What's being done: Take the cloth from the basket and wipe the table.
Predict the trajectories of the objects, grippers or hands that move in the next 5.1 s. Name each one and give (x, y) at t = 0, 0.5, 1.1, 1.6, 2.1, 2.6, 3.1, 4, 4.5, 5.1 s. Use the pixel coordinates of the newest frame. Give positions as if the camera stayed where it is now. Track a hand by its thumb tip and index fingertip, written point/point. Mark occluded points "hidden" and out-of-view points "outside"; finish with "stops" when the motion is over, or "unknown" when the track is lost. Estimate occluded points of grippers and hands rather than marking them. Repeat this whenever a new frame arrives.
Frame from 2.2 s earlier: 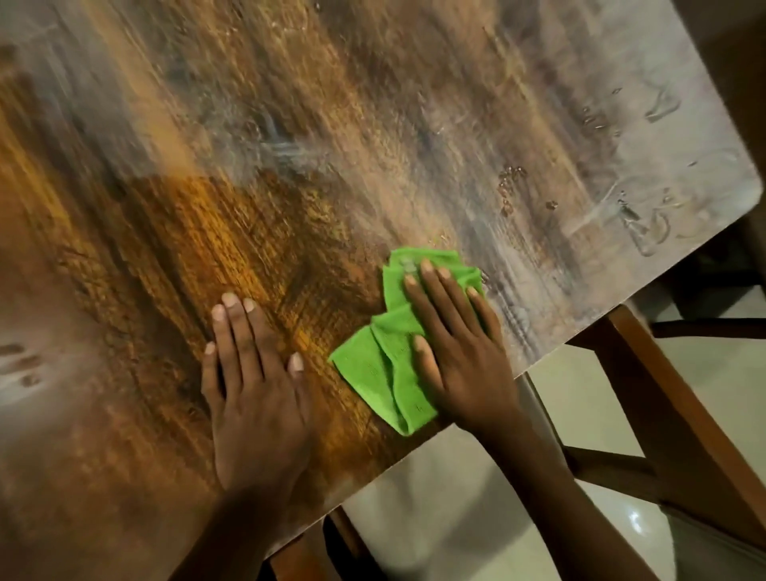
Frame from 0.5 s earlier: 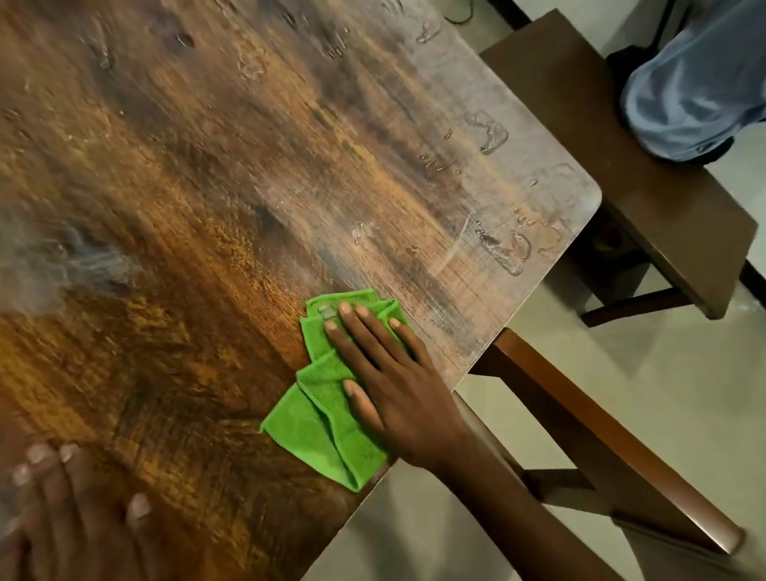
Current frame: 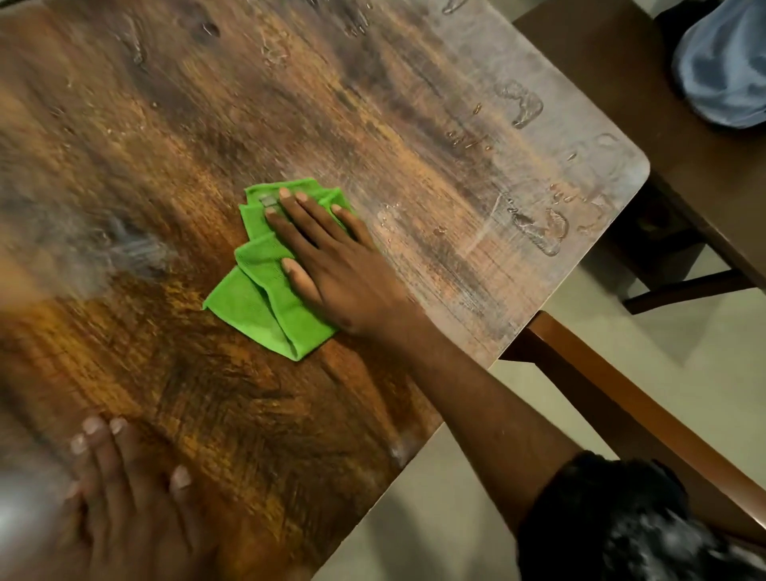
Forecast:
green cloth: hidden hidden (405, 317) (427, 318) stops

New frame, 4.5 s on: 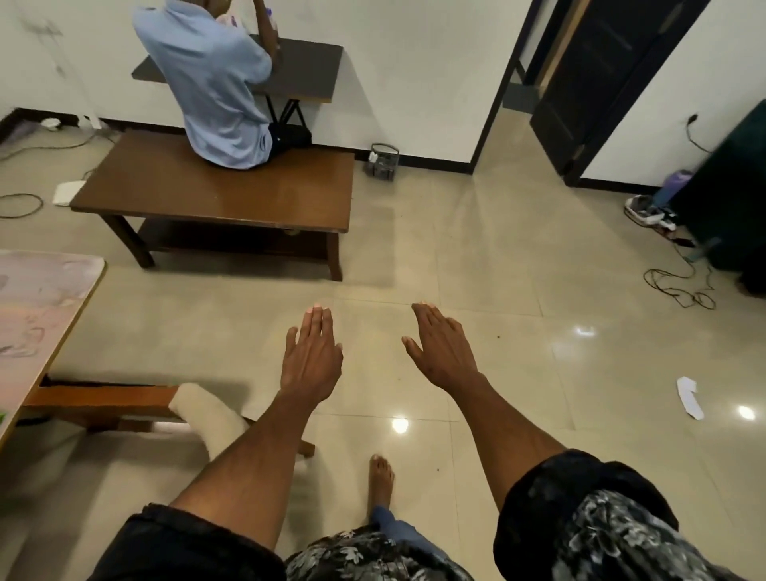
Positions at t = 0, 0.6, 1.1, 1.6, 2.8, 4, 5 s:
left hand: (336, 340)/(321, 307) (294, 283)/(275, 259) (237, 242)/(213, 223) (161, 222)/(123, 212) outside outside outside
right hand: (408, 336)/(418, 307) (345, 271)/(346, 247) (281, 223)/(276, 203) (202, 194)/(186, 178) outside outside outside

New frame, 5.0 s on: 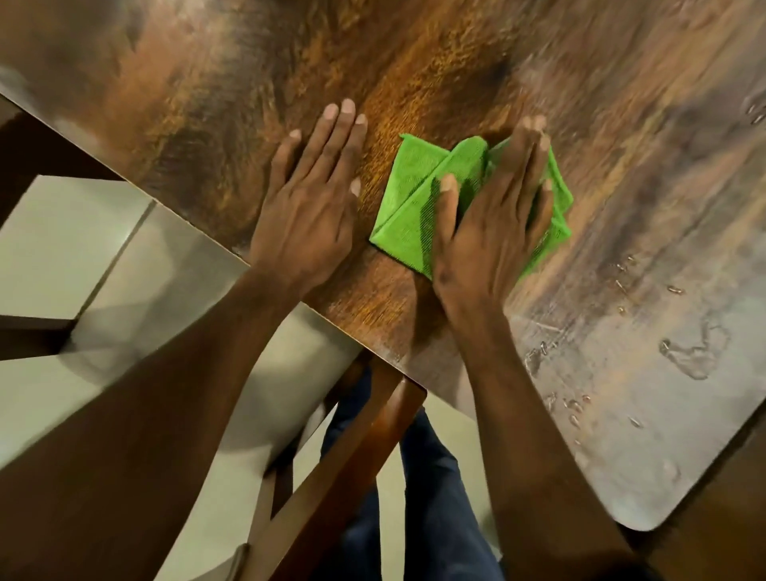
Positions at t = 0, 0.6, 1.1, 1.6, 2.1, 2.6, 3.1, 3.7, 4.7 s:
green cloth: (461, 204) (476, 213) (465, 285) (456, 318) (459, 323) (530, 281) (503, 395) (513, 353) (552, 406)
left hand: (352, 176)/(354, 106) (356, 174)/(360, 110) (427, 186)/(446, 132) (429, 187)/(455, 130) (434, 188)/(455, 131) (439, 191)/(457, 132) (489, 261)/(517, 206) (486, 255)/(514, 205) (493, 256)/(517, 207)
right hand: (460, 171)/(534, 135) (478, 195)/(547, 157) (462, 274)/(530, 233) (447, 315)/(513, 276) (447, 322)/(516, 289) (554, 270)/(610, 236) (504, 386)/(557, 352) (507, 335)/(569, 306) (567, 397)/(619, 367)

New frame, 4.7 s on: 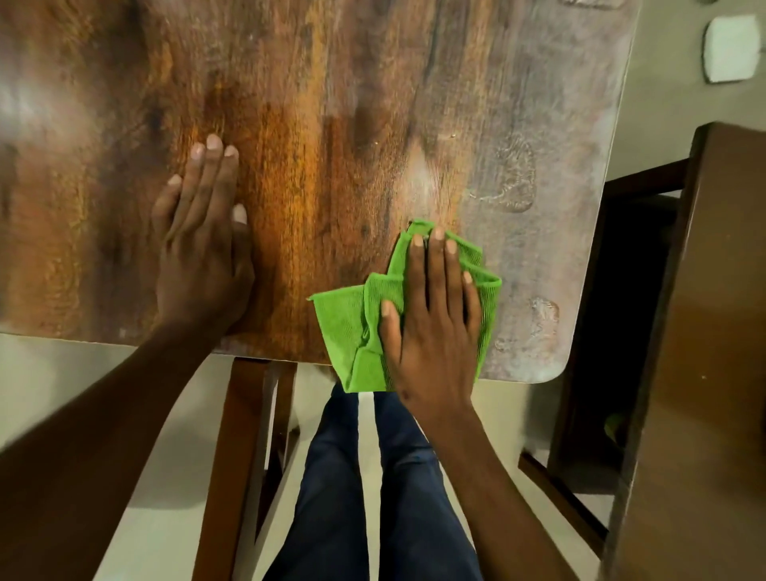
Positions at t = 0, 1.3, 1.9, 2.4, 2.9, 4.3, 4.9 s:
green cloth: (401, 311) (469, 317) (447, 298) (518, 230) (509, 258) (374, 324) (197, 326)
left hand: (229, 203)/(217, 143) (381, 240)/(378, 181) (382, 236)/(381, 182) (383, 238)/(381, 182) (376, 239)/(374, 183) (229, 327)/(177, 317) (380, 390)/(322, 389)
right hand: (395, 296)/(428, 242) (462, 306)/(492, 254) (410, 298)/(450, 242) (520, 209)/(554, 155) (506, 244)/(538, 187) (348, 358)/(301, 326) (154, 363)/(94, 340)

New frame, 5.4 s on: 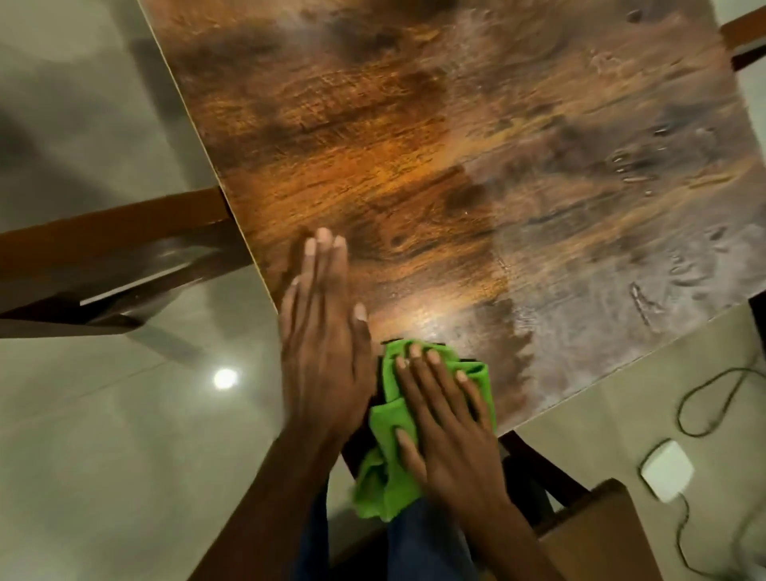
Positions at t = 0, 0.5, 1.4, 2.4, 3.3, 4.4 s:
green cloth: (413, 425) (483, 387) (476, 243) (512, 288) (559, 330) (545, 228)
left hand: (348, 304)/(331, 242) (417, 290)/(403, 235) (412, 284)/(382, 233) (414, 282)/(386, 230) (414, 283)/(386, 232) (512, 295)/(484, 254)
right hand: (400, 423)/(405, 360) (481, 375)/(502, 324) (460, 240)/(463, 183) (507, 281)/(515, 226) (552, 322)/(563, 268) (531, 227)/(529, 172)

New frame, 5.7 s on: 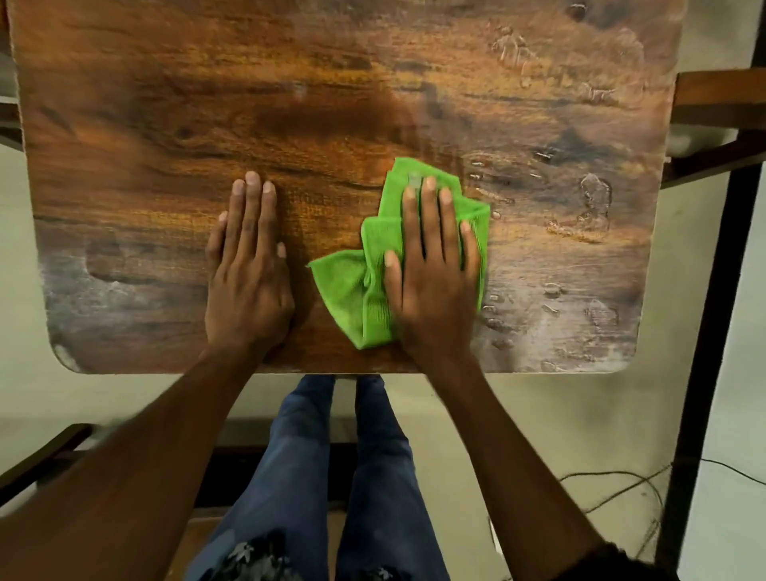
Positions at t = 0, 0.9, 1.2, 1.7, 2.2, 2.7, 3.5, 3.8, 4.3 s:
green cloth: (399, 255) (423, 219) (436, 316) (442, 273) (473, 309) (513, 317) (547, 306) (559, 267) (576, 326)
left hand: (274, 241)/(257, 182) (272, 239)/(255, 180) (273, 240)/(256, 180) (273, 240)/(256, 182) (282, 236)/(264, 179) (435, 262)/(436, 207) (461, 253)/(451, 202) stops
right hand: (398, 249)/(424, 194) (424, 218)/(458, 156) (440, 313)/(472, 264) (449, 273)/(493, 232) (477, 302)/(518, 257) (503, 311)/(551, 263) (538, 301)/(577, 252) (553, 257)/(595, 203) (572, 323)/(609, 277)

